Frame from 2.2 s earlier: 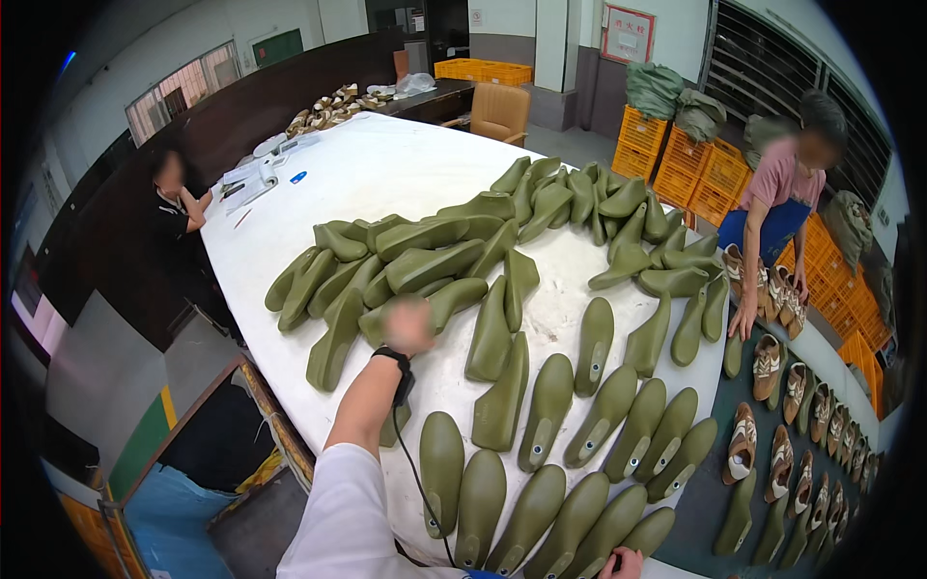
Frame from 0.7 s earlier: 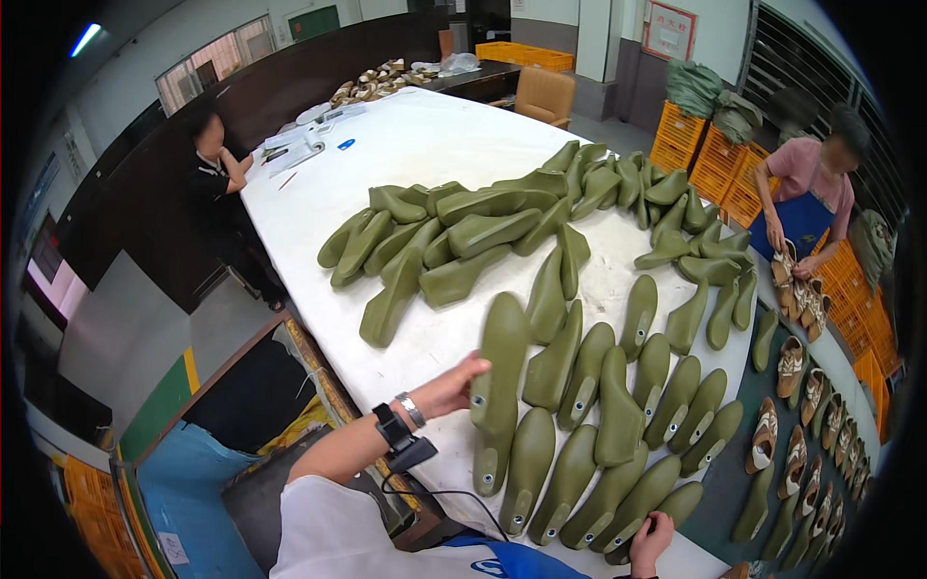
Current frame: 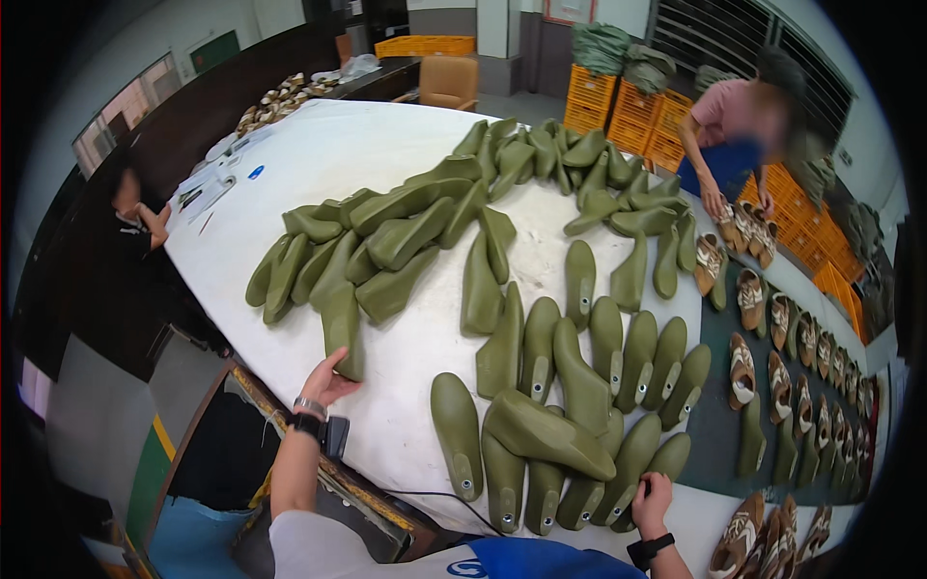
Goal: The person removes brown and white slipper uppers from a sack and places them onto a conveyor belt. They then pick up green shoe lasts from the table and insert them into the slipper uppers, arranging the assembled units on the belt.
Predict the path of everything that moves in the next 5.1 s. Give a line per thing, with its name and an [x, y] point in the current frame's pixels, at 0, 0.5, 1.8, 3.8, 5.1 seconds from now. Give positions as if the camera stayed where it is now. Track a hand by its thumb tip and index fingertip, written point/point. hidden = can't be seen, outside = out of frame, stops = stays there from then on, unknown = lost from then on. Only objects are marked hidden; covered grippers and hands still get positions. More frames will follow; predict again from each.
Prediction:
green shoe last: [342, 327] [603, 378] stops
green shoe last: [394, 287] [394, 287] [513, 357] [594, 444] [594, 444]
green shoe last: hidden hidden [331, 207] [308, 219] [555, 370]
green shoe last: [662, 468] [662, 468] [661, 469] [718, 411] [718, 411]
green shoe last: [629, 466] [629, 466] [629, 466] [663, 470] [662, 491]
left hand: [346, 352]/[347, 352] [433, 351]/[415, 309] [494, 390]/[500, 330] [297, 237]/[291, 225] [475, 365]/[489, 343]
right hand: [645, 483]/[645, 481] [645, 484]/[646, 481] [640, 487]/[641, 484] [644, 484]/[645, 482] [681, 442]/[695, 423]

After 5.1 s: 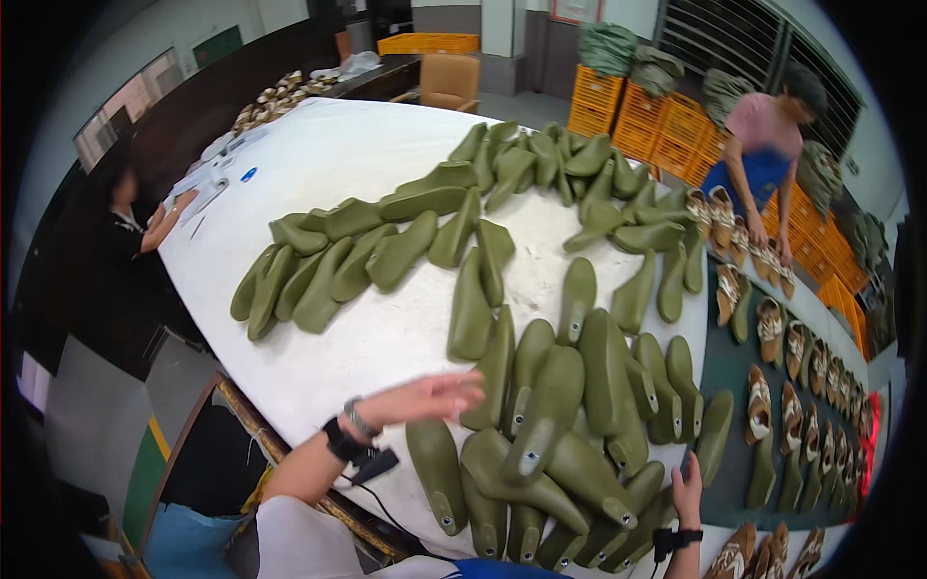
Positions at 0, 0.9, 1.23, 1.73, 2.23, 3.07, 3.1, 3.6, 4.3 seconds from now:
green shoe last: [545, 410] [538, 432] stops
green shoe last: [423, 203] [480, 316] [523, 370] [523, 370] hidden hidden hidden hidden hidden
green shoe last: [323, 287] [323, 287] [322, 290] [502, 344] [627, 428] stops
green shoe last: [713, 434] [713, 434] [713, 434] [713, 434] [713, 434] [712, 431] [712, 431] [736, 444] [739, 444]
left hand: [458, 405]/[476, 378] [403, 285]/[411, 288] [372, 285]/[356, 287] [453, 370]/[466, 366] [534, 522]/[555, 481] [649, 553]/[656, 547] stops
right hand: [675, 473]/[691, 453] [671, 510]/[683, 498] [669, 509]/[682, 496] [666, 513]/[678, 502] [626, 546]/[663, 520] [696, 469]/[720, 454] [693, 467]/[720, 452] [725, 478]/[745, 460] [728, 479]/[748, 458]

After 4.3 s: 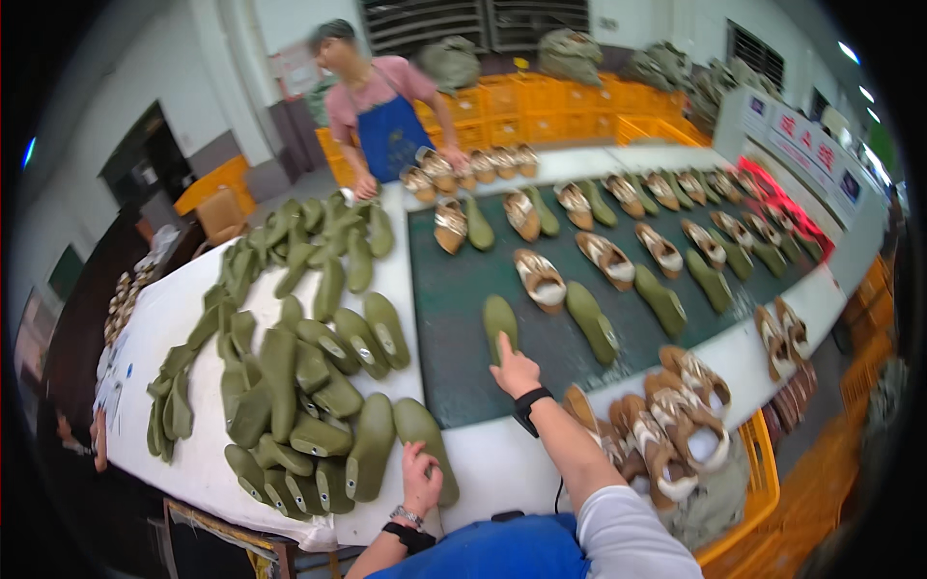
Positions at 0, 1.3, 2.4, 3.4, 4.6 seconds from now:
green shoe last: [501, 329] [527, 334] stops
green shoe last: [426, 447] [420, 442] [420, 428] [463, 371] [463, 371]
brown and white slipper upper: [587, 415] [471, 411] [489, 292] stops
brown and white slipper upper: [652, 449] [652, 449] [652, 449] [652, 451] [451, 479]
left hand: [436, 468]/[435, 463] [468, 430]/[458, 414] [403, 477]/[406, 471] [465, 493]/[470, 487] [395, 449]/[405, 456]
right hand: [494, 366]/[503, 335] [479, 477]/[481, 455] [431, 474]/[431, 441] [672, 493]/[683, 472] [488, 525]/[479, 504]

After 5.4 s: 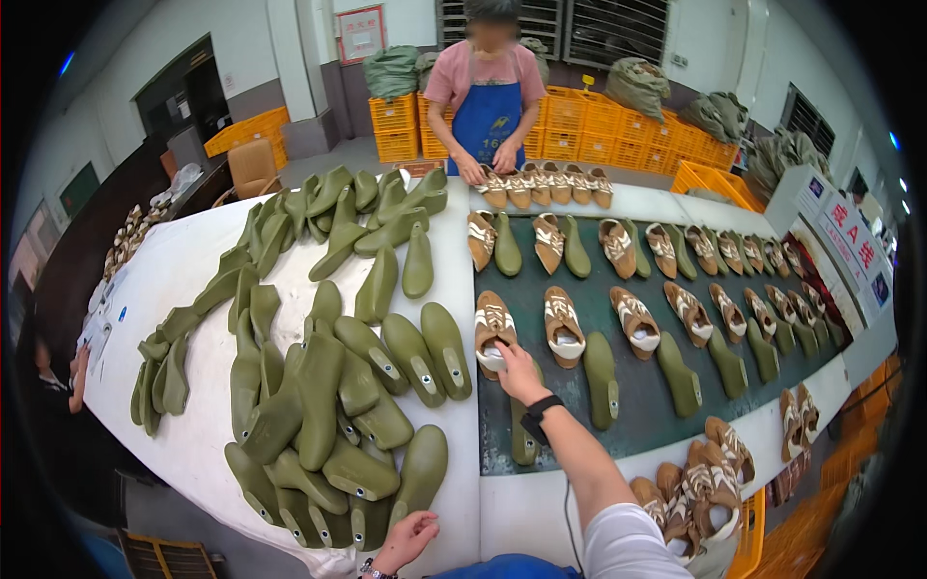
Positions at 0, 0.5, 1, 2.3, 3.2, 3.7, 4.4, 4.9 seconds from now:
brown and white slipper upper: [495, 333] [515, 338] stops
brown and white slipper upper: [713, 492] [713, 492] [706, 493] [556, 507] [417, 272] [430, 277] stops
brown and white slipper upper: hidden [681, 504] [681, 504] [681, 504] [681, 501] [680, 500] [657, 503] [573, 530]
left hand: [434, 525]/[434, 518] [414, 516]/[411, 493] [398, 502]/[398, 490] [501, 462]/[511, 461] [448, 518]/[447, 504] [412, 498]/[412, 483] [463, 509]/[467, 482] [531, 483]/[532, 481]
right hand: [500, 370]/[496, 348] [585, 548]/[582, 533] [695, 539]/[718, 515] [630, 537]/[599, 532] [435, 320]/[437, 305] [649, 522]/[654, 508] [704, 545]/[704, 533] [644, 541]/[638, 532]

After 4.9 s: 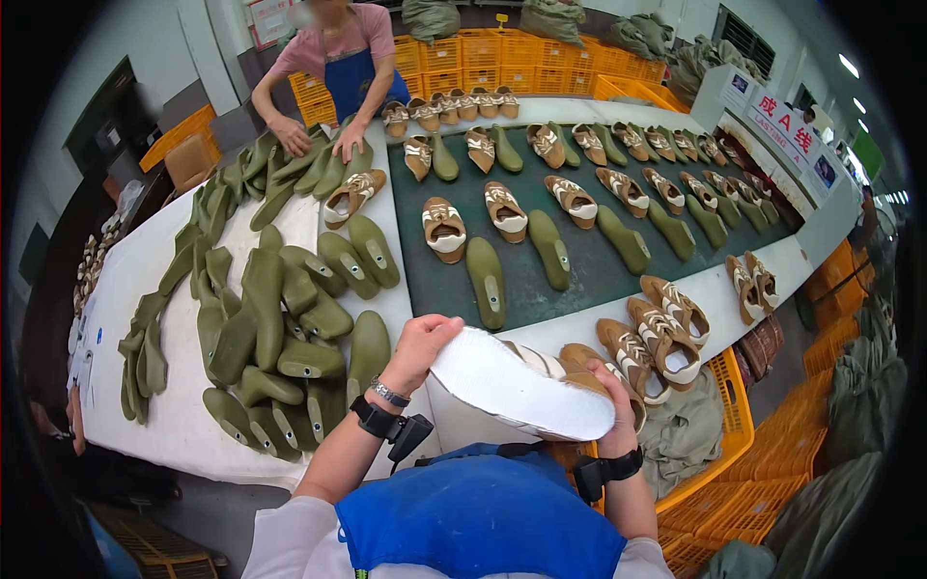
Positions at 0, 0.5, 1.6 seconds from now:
brown and white slipper upper: [663, 340] [663, 340] [679, 315]
left hand: [458, 327]/[461, 329] [369, 392]/[366, 365] [367, 392]/[364, 374]
right hand: [594, 378]/[585, 369] [577, 415]/[577, 397] [685, 359]/[698, 355]

